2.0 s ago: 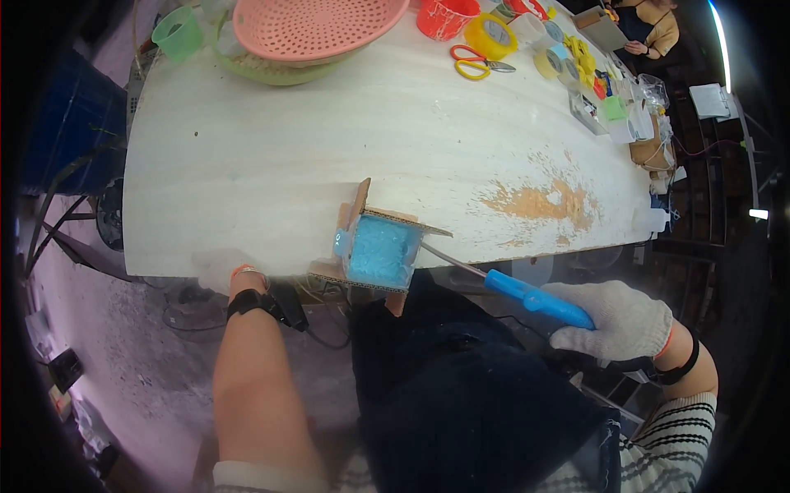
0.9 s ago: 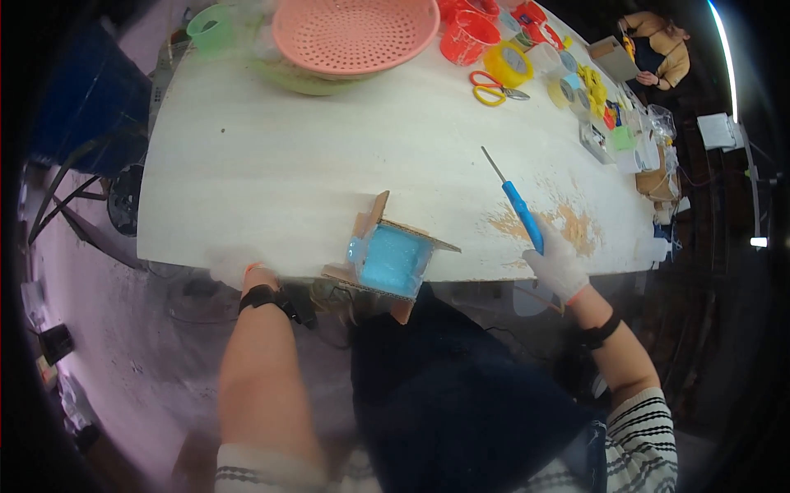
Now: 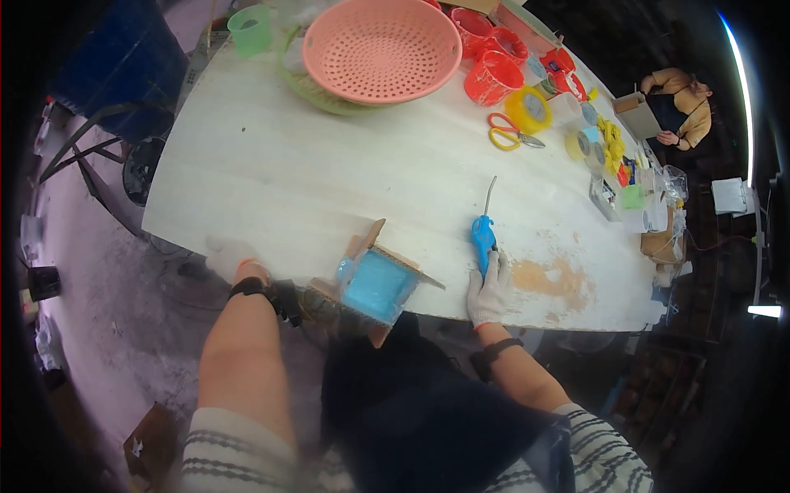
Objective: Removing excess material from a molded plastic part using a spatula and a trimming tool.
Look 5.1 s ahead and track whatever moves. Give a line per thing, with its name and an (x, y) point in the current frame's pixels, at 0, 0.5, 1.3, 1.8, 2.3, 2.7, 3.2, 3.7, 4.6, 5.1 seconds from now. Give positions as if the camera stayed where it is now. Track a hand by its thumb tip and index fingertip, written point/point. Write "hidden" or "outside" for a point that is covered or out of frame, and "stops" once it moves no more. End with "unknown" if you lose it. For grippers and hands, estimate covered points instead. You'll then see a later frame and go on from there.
blue air blow gun: (483, 234) (484, 230) (484, 230) (484, 230) (500, 232) (478, 351) (445, 345) (442, 328) (477, 350) (448, 362)
right hand: (476, 273)/(496, 252) (479, 269)/(498, 248) (477, 271)/(494, 249) (478, 270)/(494, 249) (491, 266)/(497, 261) (497, 386)/(489, 337) (465, 376)/(466, 336) (463, 361)/(462, 329) (494, 379)/(497, 356) (472, 391)/(472, 359)

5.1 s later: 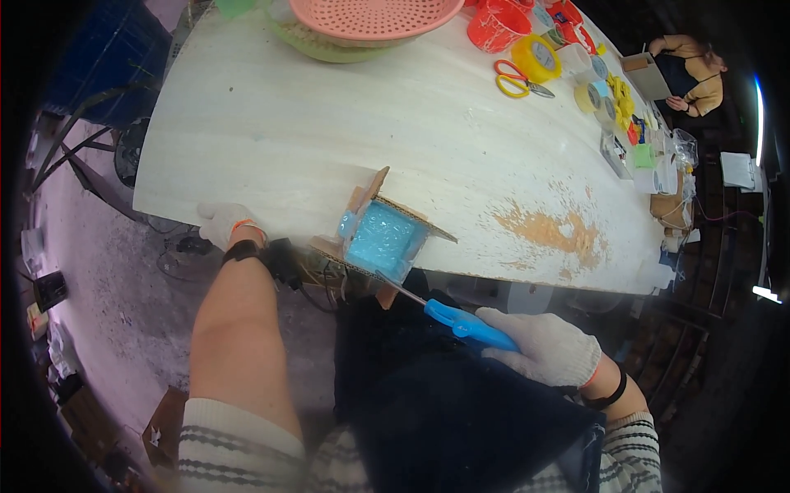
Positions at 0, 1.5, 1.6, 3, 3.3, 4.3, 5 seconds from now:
blue air blow gun: (464, 324) (473, 294) (472, 293) (488, 316) (455, 311) (462, 277) (481, 286)
right hand: (490, 355)/(489, 320) (494, 340)/(490, 303) (491, 338)/(487, 302) (510, 345)/(509, 315) (485, 345)/(483, 307) (481, 322)/(481, 291) (497, 325)/(494, 292)

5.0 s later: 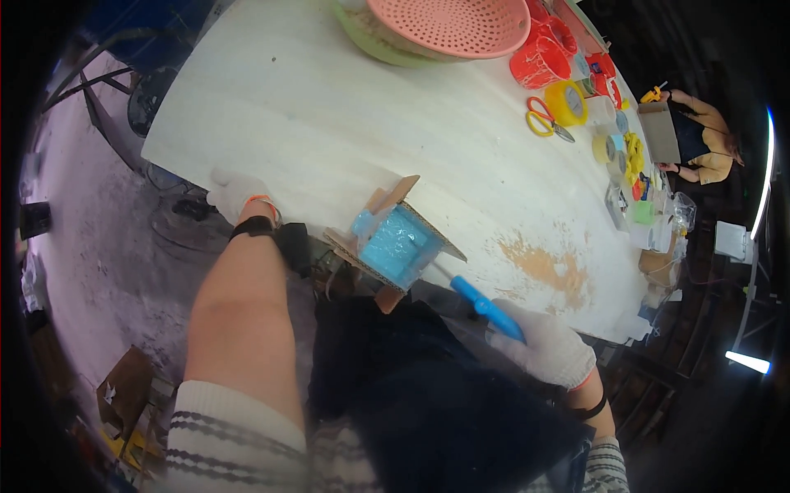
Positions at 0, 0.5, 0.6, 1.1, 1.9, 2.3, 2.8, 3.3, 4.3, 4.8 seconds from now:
blue air blow gun: (484, 306) (500, 320) (479, 338) (471, 334) (474, 290) (486, 331) (474, 300) (483, 310) (488, 329) (465, 321)
right hand: (495, 344)/(494, 313) (507, 361)/(510, 333) (498, 364)/(501, 334) (490, 366)/(491, 335) (493, 326)/(496, 303) (502, 363)/(505, 335) (487, 344)/(489, 311) (497, 345)/(495, 318) (506, 357)/(510, 330) (485, 357)/(489, 320)

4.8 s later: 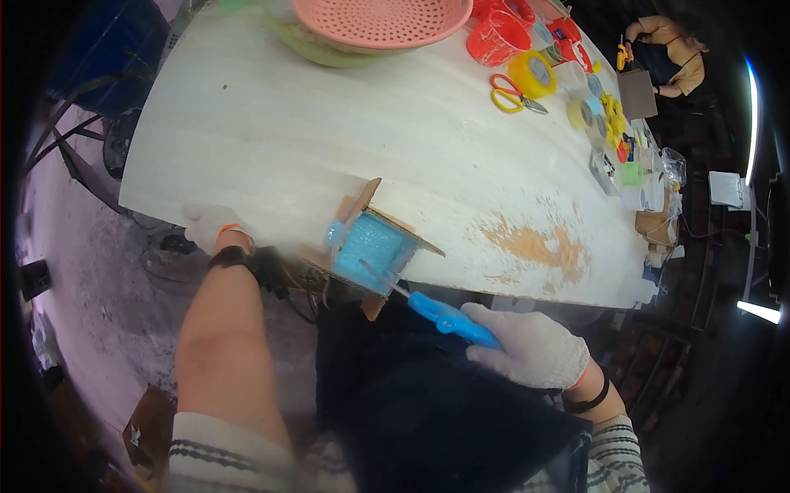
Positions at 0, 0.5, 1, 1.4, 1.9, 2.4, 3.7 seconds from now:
blue air blow gun: (448, 319) (460, 300) (460, 328) (473, 337) (485, 329) (440, 322) (480, 323)
right hand: (474, 354)/(474, 315) (481, 340)/(481, 296) (483, 363)/(477, 321) (492, 371)/(489, 328) (503, 363)/(502, 331) (468, 356)/(468, 326) (498, 356)/(499, 327)

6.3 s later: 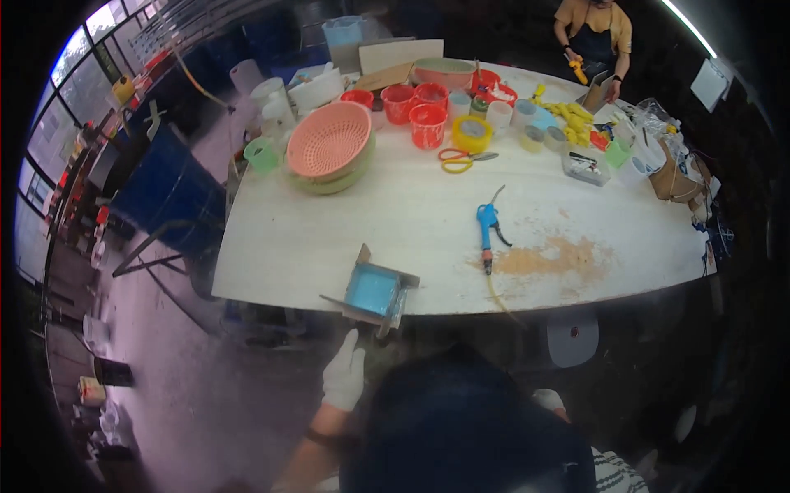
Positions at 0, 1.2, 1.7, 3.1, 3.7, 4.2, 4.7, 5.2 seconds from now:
left hand: (355, 354)/(348, 335) (350, 350)/(351, 335) (322, 346)/(330, 335) (356, 340)/(366, 331) (355, 384)/(362, 376) (393, 356)/(400, 348) (368, 395)/(373, 383) (352, 373)/(359, 366)
right hand: (530, 398)/(528, 395) (515, 390)/(516, 387) (517, 366)/(517, 366) (696, 261)/(691, 250) (541, 328)/(533, 330) (505, 342)/(497, 342) (396, 320)/(384, 308) (477, 337)/(472, 331)

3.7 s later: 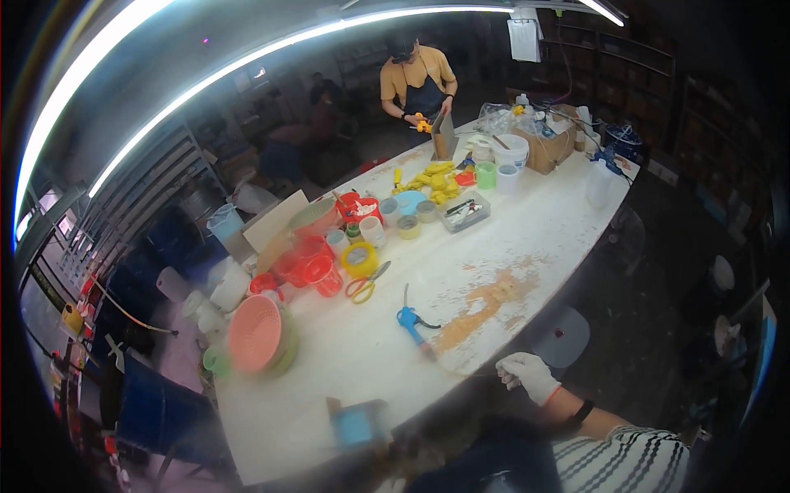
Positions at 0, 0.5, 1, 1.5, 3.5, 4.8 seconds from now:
left hand: (402, 492)/(404, 483) (416, 455)/(418, 446) outside/(412, 484) (396, 486)/(398, 477) (365, 444)/(376, 437) (336, 453)/(330, 449)
right hand: (502, 365)/(497, 370) (479, 396)/(475, 399) (389, 430)/(374, 427) (463, 403)/(458, 400) (566, 403)/(566, 403) (421, 391)/(416, 381)

